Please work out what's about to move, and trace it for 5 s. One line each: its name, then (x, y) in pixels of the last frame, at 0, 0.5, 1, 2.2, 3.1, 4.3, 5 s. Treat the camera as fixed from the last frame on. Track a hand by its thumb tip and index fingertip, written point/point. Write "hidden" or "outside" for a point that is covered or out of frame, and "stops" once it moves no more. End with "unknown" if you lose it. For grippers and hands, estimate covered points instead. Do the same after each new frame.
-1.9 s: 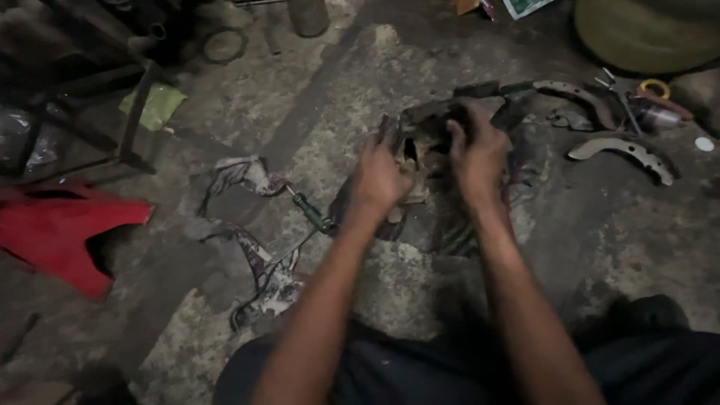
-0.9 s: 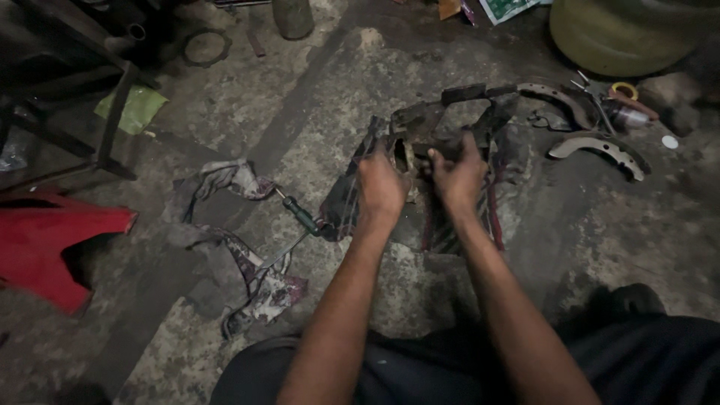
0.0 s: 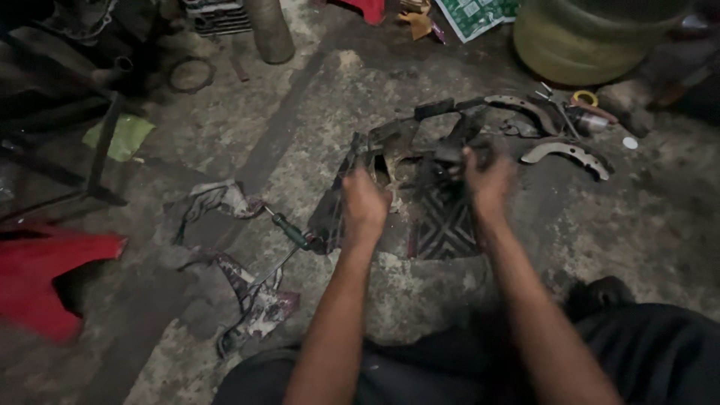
flat metal scraper blade: (456, 155) (453, 136) (429, 157) (454, 154) (456, 151) (453, 154) (428, 166)
right hand: (465, 148)/(474, 143) (456, 153)/(458, 141) (434, 161)/(443, 158) (462, 160)/(473, 158) (471, 152)/(472, 143) (458, 156)/(476, 149) (429, 177)/(434, 164)

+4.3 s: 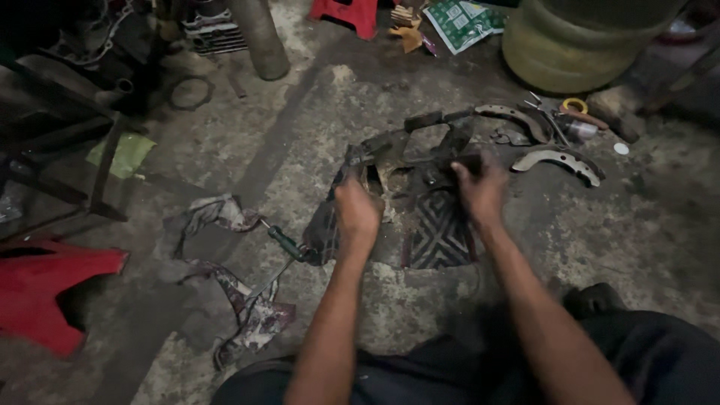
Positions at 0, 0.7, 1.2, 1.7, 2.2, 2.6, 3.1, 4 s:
flat metal scraper blade: (448, 163) (423, 175) (435, 163) (421, 166) (407, 180) (437, 173) (442, 177) (466, 169)
left hand: (372, 192)/(361, 171) (379, 199)/(365, 177) (372, 197)/(354, 170) (374, 193)/(362, 171) (373, 197)/(365, 174) (371, 227)/(369, 175) (373, 227)/(376, 175) (369, 188)/(358, 172)
right hand: (452, 165)/(470, 158) (424, 186)/(429, 173) (439, 170)/(455, 159) (424, 176)/(431, 175) (414, 184)/(412, 174) (434, 185)/(432, 173) (442, 189)/(443, 179) (471, 169)/(491, 163)

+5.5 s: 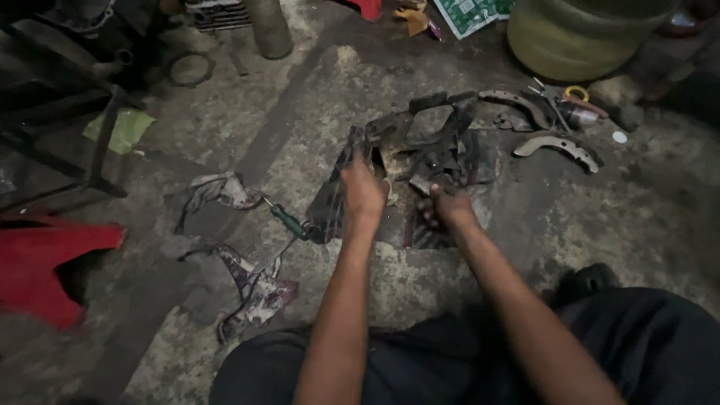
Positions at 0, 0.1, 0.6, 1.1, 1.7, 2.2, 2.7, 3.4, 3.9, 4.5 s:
flat metal scraper blade: (426, 186) (426, 184) (429, 187) (435, 179) (470, 161) (459, 141) (465, 141) (453, 138) (460, 141) (452, 146)
right hand: (434, 184)/(428, 193) (434, 185)/(425, 194) (435, 189)/(429, 190) (442, 180)/(446, 180) (475, 165)/(491, 165) (469, 152)/(467, 135) (477, 146)/(483, 131) (472, 150)/(478, 135) (477, 141)/(484, 130) (467, 145)/(474, 137)

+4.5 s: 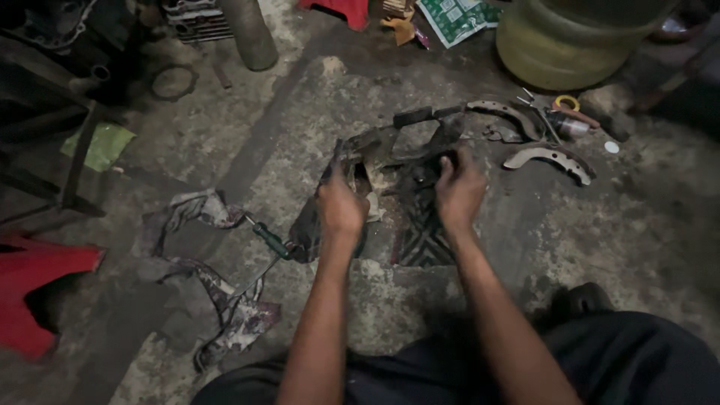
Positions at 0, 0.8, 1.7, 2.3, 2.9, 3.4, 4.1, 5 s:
dirty metal engine shroud: (394, 162) (393, 157) (383, 150) (373, 170) (373, 168) (374, 172) (374, 168) (377, 167)
flat metal scraper blade: (435, 155) (449, 148) (477, 117) (454, 135) (453, 127) (463, 124) (461, 136) (458, 135)
left hand: (359, 190)/(340, 153) (358, 185)/(339, 157) (329, 176)/(312, 171) (325, 196)/(312, 189) (318, 194)/(309, 189) (326, 198)/(311, 185) (326, 199)/(312, 182) (329, 198)/(315, 188)
right hand: (452, 154)/(458, 145) (465, 152)/(472, 142) (496, 125)/(504, 117) (472, 138)/(472, 119) (471, 129)/(470, 110) (477, 133)/(478, 115) (479, 142)/(495, 134) (473, 137)/(478, 125)

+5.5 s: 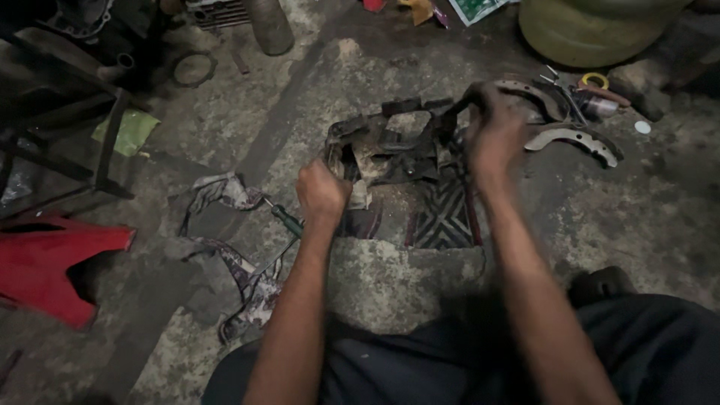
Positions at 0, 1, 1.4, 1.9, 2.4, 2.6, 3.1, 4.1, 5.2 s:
flat metal scraper blade: (461, 105) (446, 112) (452, 110) (485, 115) (469, 106) (468, 104) (466, 106) (476, 90) (447, 132)
left hand: (339, 182)/(327, 175) (339, 178)/(328, 159) (337, 181)/(326, 172) (344, 175)/(325, 160) (335, 181)/(327, 173) (335, 185)/(325, 176) (337, 184)/(324, 171) (335, 180)/(324, 170) (333, 176)/(322, 164)
right hand: (483, 106)/(485, 86) (465, 123)/(465, 97) (464, 119)/(465, 99) (508, 103)/(504, 109) (492, 90)/(506, 92) (489, 89)/(502, 93) (491, 91)/(499, 96) (488, 85)/(511, 76) (472, 133)/(469, 115)

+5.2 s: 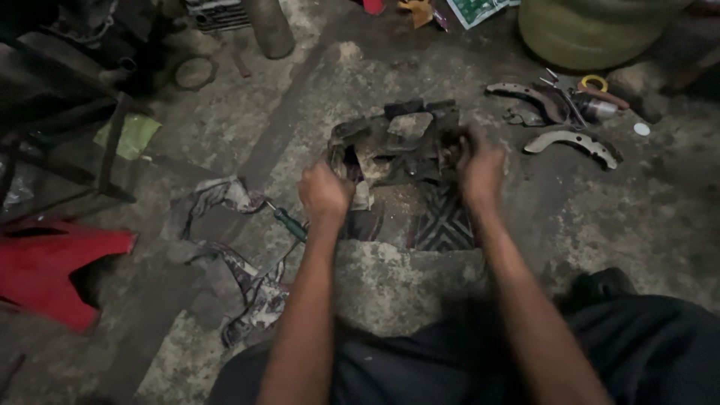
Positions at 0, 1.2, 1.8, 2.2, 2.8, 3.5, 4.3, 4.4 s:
flat metal scraper blade: (454, 134) (480, 119) (468, 118) (466, 120) (462, 125) (461, 130) (478, 99) (468, 110)
right hand: (479, 134)/(476, 117) (493, 125)/(514, 117) (481, 124)/(483, 108) (483, 120)/(490, 107) (478, 120)/(479, 113) (482, 124)/(484, 117) (493, 102)/(498, 90) (489, 104)/(496, 87)

